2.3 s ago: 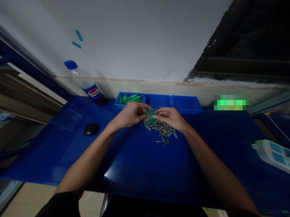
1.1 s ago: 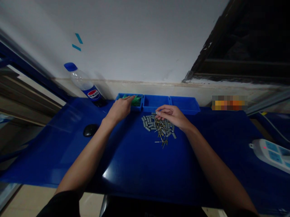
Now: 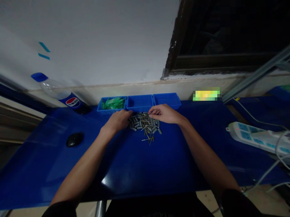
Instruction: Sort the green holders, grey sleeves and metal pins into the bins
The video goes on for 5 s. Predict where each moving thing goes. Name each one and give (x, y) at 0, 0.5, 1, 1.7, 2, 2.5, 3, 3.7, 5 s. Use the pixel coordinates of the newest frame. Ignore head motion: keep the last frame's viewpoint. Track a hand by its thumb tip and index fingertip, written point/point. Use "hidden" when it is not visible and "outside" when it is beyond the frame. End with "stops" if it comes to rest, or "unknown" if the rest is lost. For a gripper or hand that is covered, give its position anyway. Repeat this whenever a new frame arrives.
grey sleeve: hidden hidden (145, 110) (144, 106) (146, 101) stops
grey sleeve: hidden hidden hidden hidden hidden (137, 112) (143, 106) (142, 100) (142, 100)
left hand: (126, 121)/(131, 118) (131, 119)/(135, 116) (144, 113)/(146, 111) (132, 116)/(136, 116) (126, 119)/(133, 119) (134, 114)/(137, 112) (135, 120)/(136, 115) (129, 124)/(133, 120) (134, 120)/(136, 118)
right hand: (150, 117)/(148, 117) (149, 117)/(147, 117) (147, 112)/(148, 108) (146, 107)/(147, 106) (148, 104)/(148, 102) (146, 107)/(146, 107) (146, 110)/(146, 106) (145, 107)/(145, 105) (145, 110)/(144, 106)

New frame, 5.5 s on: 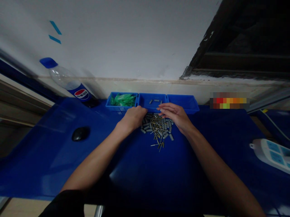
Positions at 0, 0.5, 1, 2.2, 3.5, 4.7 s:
grey sleeve: hidden hidden (156, 114) (157, 103) stops
left hand: (139, 116)/(144, 116) (142, 117)/(145, 117) (156, 118)/(155, 115) (141, 122)/(145, 118) (153, 114)/(154, 112) (144, 119)/(149, 119)
right hand: (160, 110)/(159, 107) (160, 111)/(159, 108) (158, 116)/(157, 113) (160, 110)/(160, 107) (158, 113)/(157, 112) (161, 109)/(161, 107)

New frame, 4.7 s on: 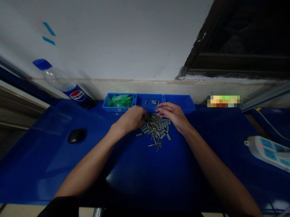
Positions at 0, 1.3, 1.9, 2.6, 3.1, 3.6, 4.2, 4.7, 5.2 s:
grey sleeve: hidden hidden hidden hidden hidden (149, 117) (156, 114) hidden hidden
left hand: (141, 120)/(146, 119) (137, 130)/(145, 128) (151, 116)/(153, 115) (145, 117)/(149, 115) (140, 122)/(143, 122) (145, 117)/(150, 118) (147, 117)/(151, 115) (143, 117)/(148, 117) (143, 121)/(148, 116)
right hand: (158, 109)/(158, 107) (156, 111)/(156, 108) (155, 114)/(156, 113) (156, 115)/(157, 113) (158, 110)/(158, 106) (157, 112)/(156, 110) (155, 114)/(155, 112) (158, 110)/(157, 107) (157, 111)/(156, 108)

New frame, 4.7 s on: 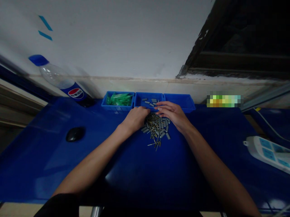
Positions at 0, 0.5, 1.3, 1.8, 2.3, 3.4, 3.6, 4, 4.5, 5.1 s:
grey sleeve: hidden hidden hidden (153, 114) (154, 105) hidden hidden hidden hidden hidden
left hand: (142, 116)/(148, 116) (143, 120)/(148, 115) (138, 116)/(144, 114) (153, 116)/(154, 110) (143, 121)/(147, 120) (154, 116)/(155, 111) (154, 117)/(154, 112) (141, 121)/(146, 120) (146, 120)/(150, 117) (145, 114)/(153, 110)
right hand: (157, 109)/(156, 106) (157, 110)/(155, 107) (157, 110)/(156, 109) (154, 115)/(153, 113) (158, 109)/(157, 104) (156, 113)/(156, 111) (156, 115)/(156, 113) (159, 108)/(158, 102) (158, 108)/(158, 105) (158, 110)/(157, 106)

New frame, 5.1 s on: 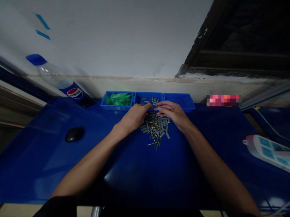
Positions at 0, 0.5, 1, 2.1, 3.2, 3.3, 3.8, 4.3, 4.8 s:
left hand: (144, 114)/(152, 109) (155, 113)/(157, 106) (142, 126)/(145, 123) (152, 110)/(150, 109) (142, 124)/(144, 123) (142, 123)/(145, 122) (148, 112)/(151, 109) (150, 119)/(152, 116) (145, 131)/(149, 130)

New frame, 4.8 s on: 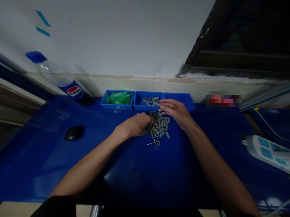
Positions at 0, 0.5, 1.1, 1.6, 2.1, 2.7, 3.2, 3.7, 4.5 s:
left hand: (145, 130)/(149, 129) (145, 122)/(153, 120) (154, 114)/(154, 111) (145, 124)/(150, 121) (146, 125)/(151, 123) (148, 112)/(154, 110) (154, 112)/(155, 108) (139, 121)/(145, 118) (155, 107)/(153, 107)
right hand: (160, 107)/(158, 103) (159, 109)/(158, 107) (157, 112)/(157, 109) (162, 105)/(162, 102) (162, 105)/(161, 103) (159, 109)/(159, 107) (157, 112)/(156, 109) (160, 107)/(159, 103) (162, 107)/(161, 106)

